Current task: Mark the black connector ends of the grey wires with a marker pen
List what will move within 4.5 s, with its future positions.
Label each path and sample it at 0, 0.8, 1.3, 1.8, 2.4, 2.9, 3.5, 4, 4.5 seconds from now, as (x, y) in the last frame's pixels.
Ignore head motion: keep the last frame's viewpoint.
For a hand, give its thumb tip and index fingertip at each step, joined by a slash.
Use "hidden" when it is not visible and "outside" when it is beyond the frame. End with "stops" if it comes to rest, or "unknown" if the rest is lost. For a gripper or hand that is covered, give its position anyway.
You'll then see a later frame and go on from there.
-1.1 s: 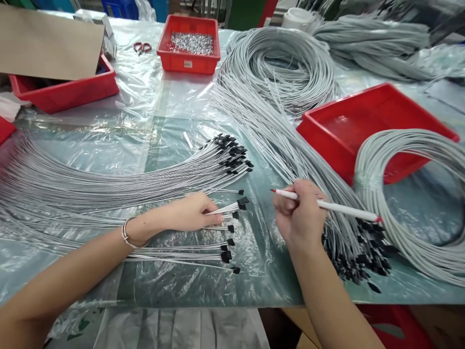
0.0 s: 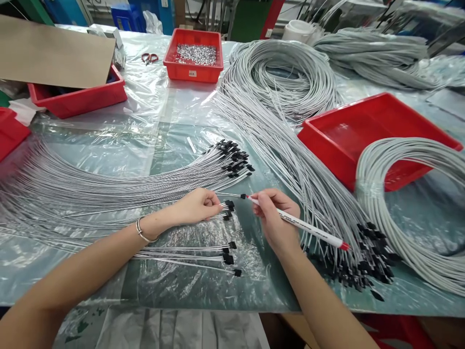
white marker pen with red tip: (298, 223) (272, 216) (273, 214) (273, 214) (272, 213) (287, 209) (292, 213) (271, 213) (268, 215)
left hand: (226, 210)/(218, 214) (225, 212)/(209, 215) (226, 211)/(209, 214) (225, 212)/(208, 215) (225, 213)/(209, 216) (227, 208)/(209, 219) (227, 208)/(212, 221) (223, 217)/(217, 224) (221, 218)/(218, 224)
right hand: (260, 193)/(252, 200) (236, 202)/(239, 215) (237, 202)/(244, 218) (237, 200)/(241, 215) (237, 199)/(239, 214) (252, 191)/(253, 208) (258, 192)/(258, 210) (235, 200)/(237, 216) (233, 201)/(236, 217)

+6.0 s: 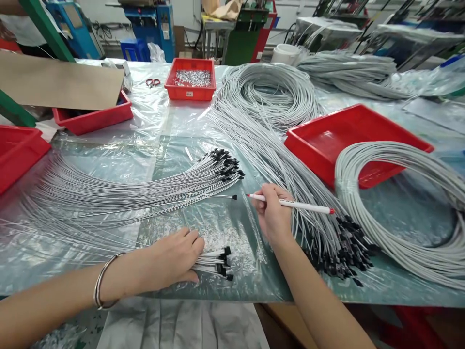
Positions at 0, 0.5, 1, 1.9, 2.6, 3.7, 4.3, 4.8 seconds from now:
white marker pen with red tip: (291, 204) (304, 205) (300, 219) (254, 220) (280, 209) (254, 214) (254, 212) (261, 209)
small bunch of grey wires with black connectors: hidden (118, 211) (131, 221) (117, 217) (121, 221) (127, 220) stops
left hand: (199, 278)/(195, 255) (220, 193)/(211, 192) (231, 217)/(221, 230) (219, 203)/(209, 209) (213, 207)/(196, 210) (210, 212)/(196, 212) (212, 211)/(196, 212) (212, 210)/(208, 214)
right hand: (259, 184)/(258, 200) (277, 180)/(271, 197) (277, 180)/(259, 175) (223, 204)/(225, 209) (258, 183)/(241, 188) (225, 205)/(231, 219) (226, 202)/(229, 216) (232, 197)/(233, 213)

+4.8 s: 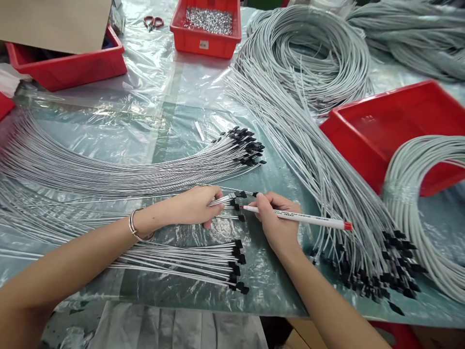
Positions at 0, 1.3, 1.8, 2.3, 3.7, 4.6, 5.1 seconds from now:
white marker pen with red tip: (298, 217) (283, 221) (279, 220) (279, 220) (288, 214) (282, 215) (303, 212)
small bunch of grey wires with black connectors: (120, 215) (117, 218) (117, 220) stops
left hand: (228, 209)/(222, 211) (228, 209)/(212, 211) (228, 210)/(213, 212) (228, 210)/(213, 212) (232, 214)/(218, 218) (232, 213)/(214, 221) (233, 213)/(219, 222)
right hand: (256, 195)/(255, 215) (245, 201)/(245, 215) (239, 201)/(243, 214) (239, 200)/(243, 213) (249, 198)/(253, 216) (245, 199)/(245, 215) (260, 193)/(260, 211)

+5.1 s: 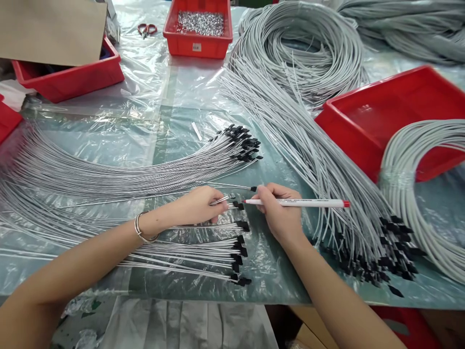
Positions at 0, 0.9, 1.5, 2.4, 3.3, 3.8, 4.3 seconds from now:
white marker pen with red tip: (298, 203) (292, 221) (284, 203) (280, 206) (288, 206) (278, 207) (277, 207)
left hand: (232, 208)/(220, 217) (235, 202)/(225, 207) (230, 205)/(214, 211) (230, 205)/(215, 213) (236, 218)/(221, 221) stops
right hand: (257, 187)/(257, 204) (259, 188)/(247, 191) (249, 189)/(256, 210) (246, 194)/(256, 211) (252, 190)/(252, 210) (243, 194)/(247, 213) (241, 196)/(247, 214)

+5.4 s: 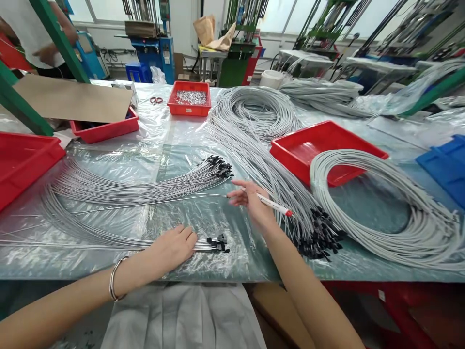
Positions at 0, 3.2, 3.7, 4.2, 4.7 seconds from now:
white marker pen with red tip: (268, 202) (432, 273) (420, 242) (325, 203) (356, 232)
bundle of grey wires with black connectors: (120, 241) (324, 205) (276, 151) (273, 155) hidden
right hand: (249, 181)/(233, 183) (404, 230)/(354, 227) (387, 198)/(354, 194) (314, 187)/(302, 181) (325, 205)/(315, 196)

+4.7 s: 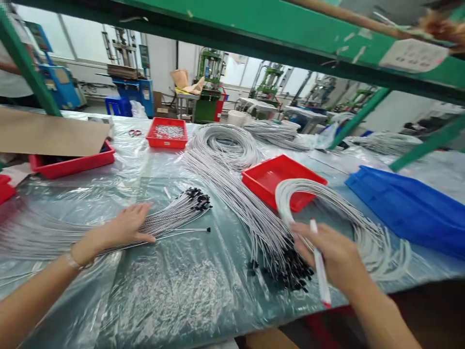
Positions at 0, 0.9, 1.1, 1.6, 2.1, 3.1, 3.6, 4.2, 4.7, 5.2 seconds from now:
white marker pen with red tip: (320, 264) (257, 303) (251, 303) (251, 266) (264, 283) (241, 316) (235, 315) (248, 298) (248, 300) (235, 301)
small bunch of grey wires with black connectors: hidden hidden (89, 242) (88, 271) (89, 278) (123, 267) stops
grey wire with black connector: hidden hidden hidden hidden hidden (99, 308) (104, 314) (102, 306) (107, 298) (107, 298)
left hand: (154, 236)/(153, 206) (151, 233)/(147, 234) (149, 222)/(144, 226) (160, 265)/(145, 278) (161, 249)/(178, 242) (170, 314)/(191, 300) (171, 315)/(191, 299) (182, 303)/(185, 299) (178, 284)/(184, 281) (179, 307)/(175, 308)
right hand: (292, 238)/(283, 230) (237, 270)/(227, 269) (231, 268)/(221, 267) (224, 240)/(218, 226) (252, 253)/(242, 239) (210, 293)/(208, 308) (208, 296)/(208, 308) (230, 284)/(222, 298) (227, 283)/(221, 293) (204, 285)/(207, 303)

